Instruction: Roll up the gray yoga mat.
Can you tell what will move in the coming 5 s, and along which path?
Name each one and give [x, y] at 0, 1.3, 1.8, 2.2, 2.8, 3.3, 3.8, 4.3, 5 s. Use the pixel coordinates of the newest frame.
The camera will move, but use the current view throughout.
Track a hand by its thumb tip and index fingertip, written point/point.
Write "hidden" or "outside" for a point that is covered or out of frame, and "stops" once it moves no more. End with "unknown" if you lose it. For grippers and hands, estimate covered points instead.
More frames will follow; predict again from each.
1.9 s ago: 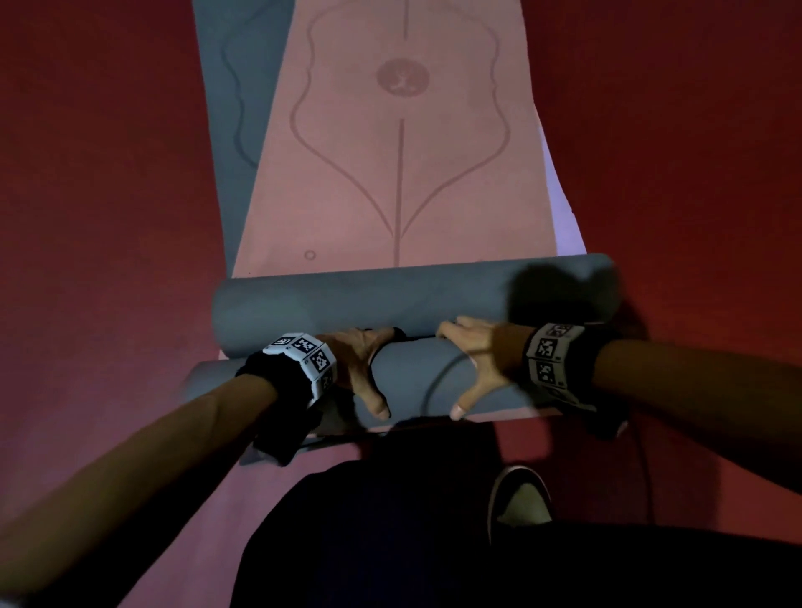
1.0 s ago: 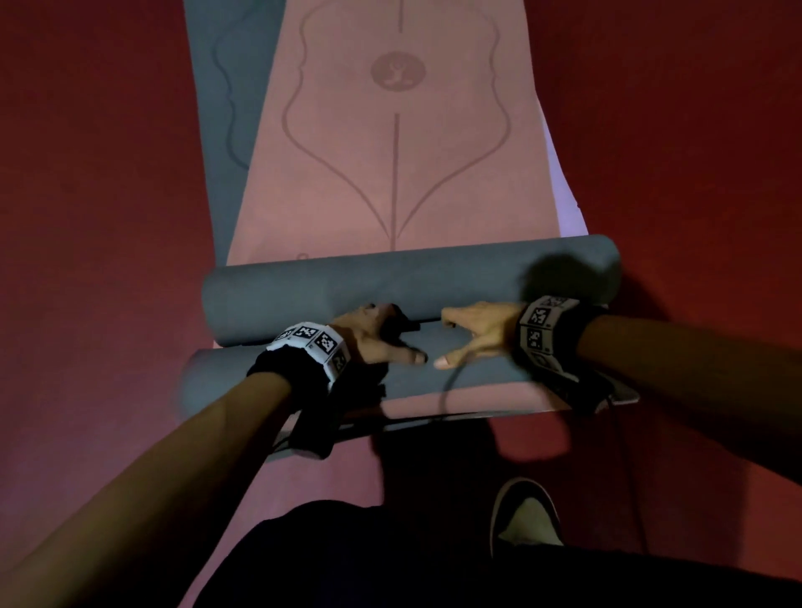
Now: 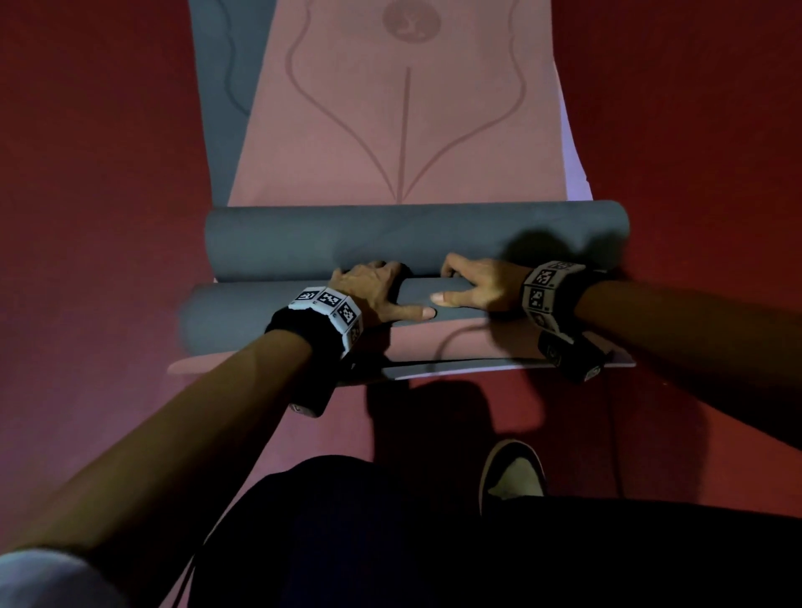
gray yoga mat: [416, 288] [424, 282] [418, 266] [412, 246] [413, 244] [413, 237] [413, 226] [415, 208] [426, 244]
left hand: [431, 311]/[403, 276] [399, 338]/[406, 262] [401, 325]/[407, 256] [402, 280]/[396, 229] [392, 300]/[397, 224] [384, 284]/[392, 211] [378, 271]/[389, 196] [388, 253]/[398, 178] [394, 285]/[411, 218]
right hand: [436, 299]/[452, 286] [449, 323]/[449, 271] [452, 232]/[468, 191] [439, 257]/[453, 213] [449, 288]/[451, 233] [455, 285]/[452, 229] [448, 276]/[434, 208] [452, 262]/[429, 190] [457, 282]/[432, 229]

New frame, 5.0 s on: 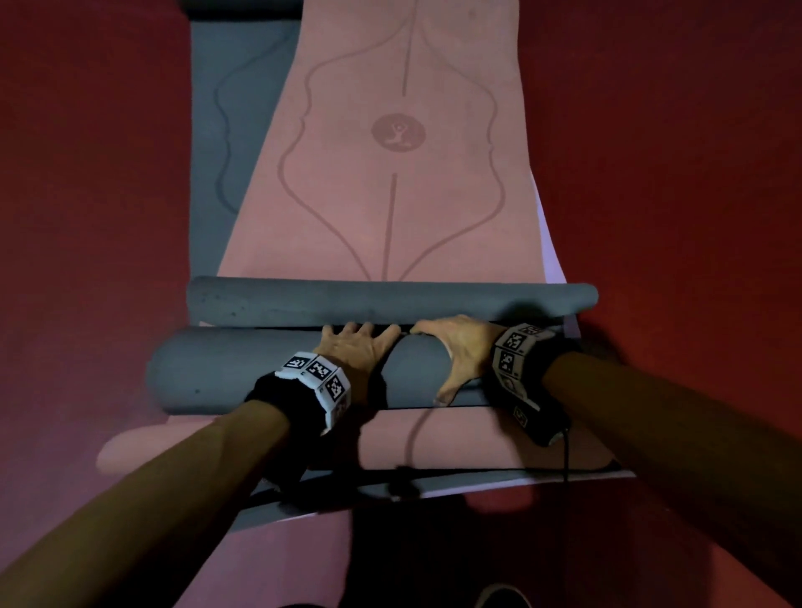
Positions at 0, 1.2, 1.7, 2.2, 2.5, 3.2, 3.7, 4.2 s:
gray yoga mat: [407, 357] [408, 342] [409, 335] [404, 330] [408, 328] [418, 338] [417, 335] [408, 328]
left hand: [372, 401]/[392, 328] [378, 373]/[402, 293] [382, 377]/[397, 293] [371, 281]/[378, 262] [382, 281]/[381, 283] [394, 330]/[397, 304] [388, 360]/[403, 298] [392, 363]/[405, 297]
right hand: [438, 402]/[414, 339] [425, 380]/[417, 310] [434, 383]/[430, 295] [431, 377]/[429, 294] [432, 377]/[428, 295] [430, 376]/[437, 311] [429, 360]/[440, 326] [408, 361]/[425, 260]

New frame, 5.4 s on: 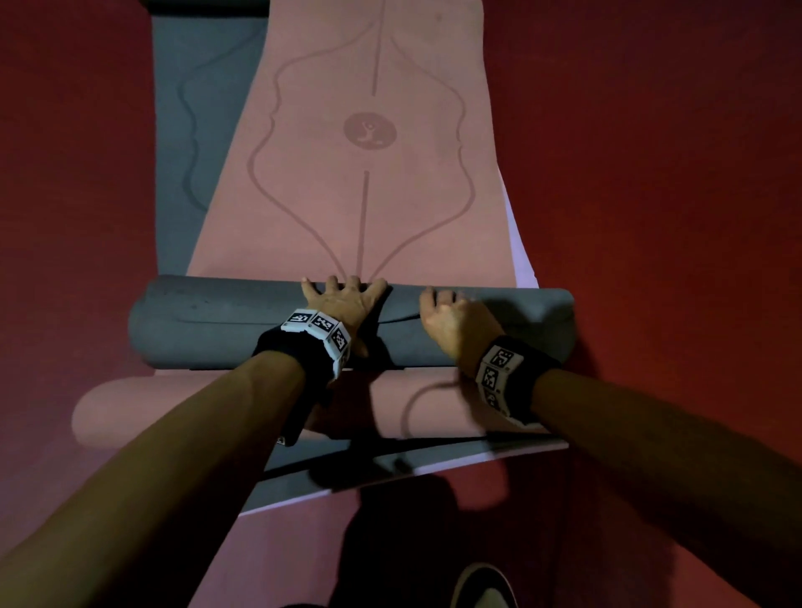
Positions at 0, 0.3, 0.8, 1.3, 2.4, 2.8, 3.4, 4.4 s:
gray yoga mat: [388, 328] [381, 328] [367, 330] [363, 326] outside outside outside outside
left hand: [366, 358]/[377, 287] [367, 361]/[378, 287] [342, 341]/[352, 283] [342, 336]/[334, 301] outside outside/[725, 24] outside outside
right hand: [445, 311]/[443, 314] [406, 365]/[410, 291] [393, 375]/[382, 287] [370, 358]/[347, 289] [485, 76]/outside outside outside outside

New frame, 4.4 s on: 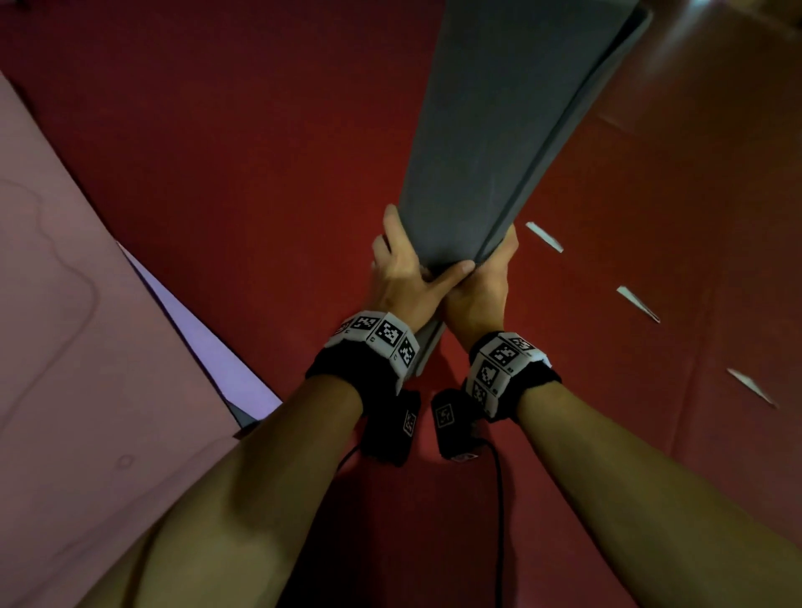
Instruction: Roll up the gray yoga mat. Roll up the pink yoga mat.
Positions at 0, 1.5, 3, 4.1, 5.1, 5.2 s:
gray yoga mat: [466, 207] [542, 185] [321, 452] stops
pink yoga mat: [75, 389] [75, 389] [75, 389] outside outside outside
left hand: [478, 263]/[397, 204] [507, 228]/[467, 180] outside outside outside outside
right hand: [434, 259]/[501, 220] [483, 230]/[559, 210] [0, 426]/outside outside outside outside

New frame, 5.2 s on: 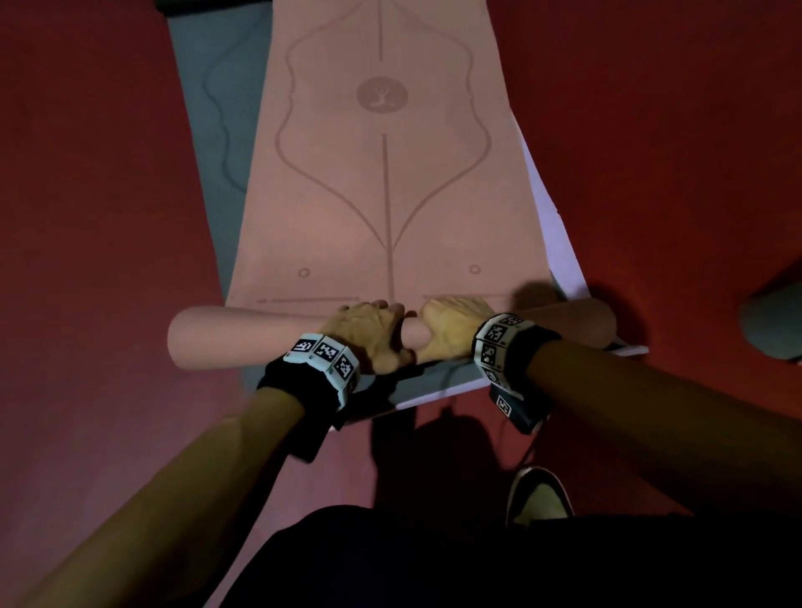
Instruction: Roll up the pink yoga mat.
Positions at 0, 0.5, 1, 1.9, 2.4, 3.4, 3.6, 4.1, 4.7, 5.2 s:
pink yoga mat: [385, 144] [387, 142] [387, 145] [384, 153] [383, 156] [389, 162] [394, 160] [398, 164] [406, 173] [405, 177]
left hand: [412, 353]/[396, 328] [398, 354]/[399, 327] [401, 351]/[407, 324] [399, 342]/[393, 316] [398, 348]/[394, 318] [377, 380]/[381, 346] [402, 368]/[403, 327] [392, 382]/[401, 343] [410, 390]/[424, 332] [403, 383]/[417, 336]
right hand: [410, 359]/[431, 334] [421, 361]/[426, 343] [432, 360]/[430, 344] [423, 357]/[421, 334] [435, 355]/[427, 327] [446, 381]/[435, 332] [451, 378]/[446, 338] [448, 377]/[438, 332] [436, 382]/[436, 330] [430, 382]/[428, 325]

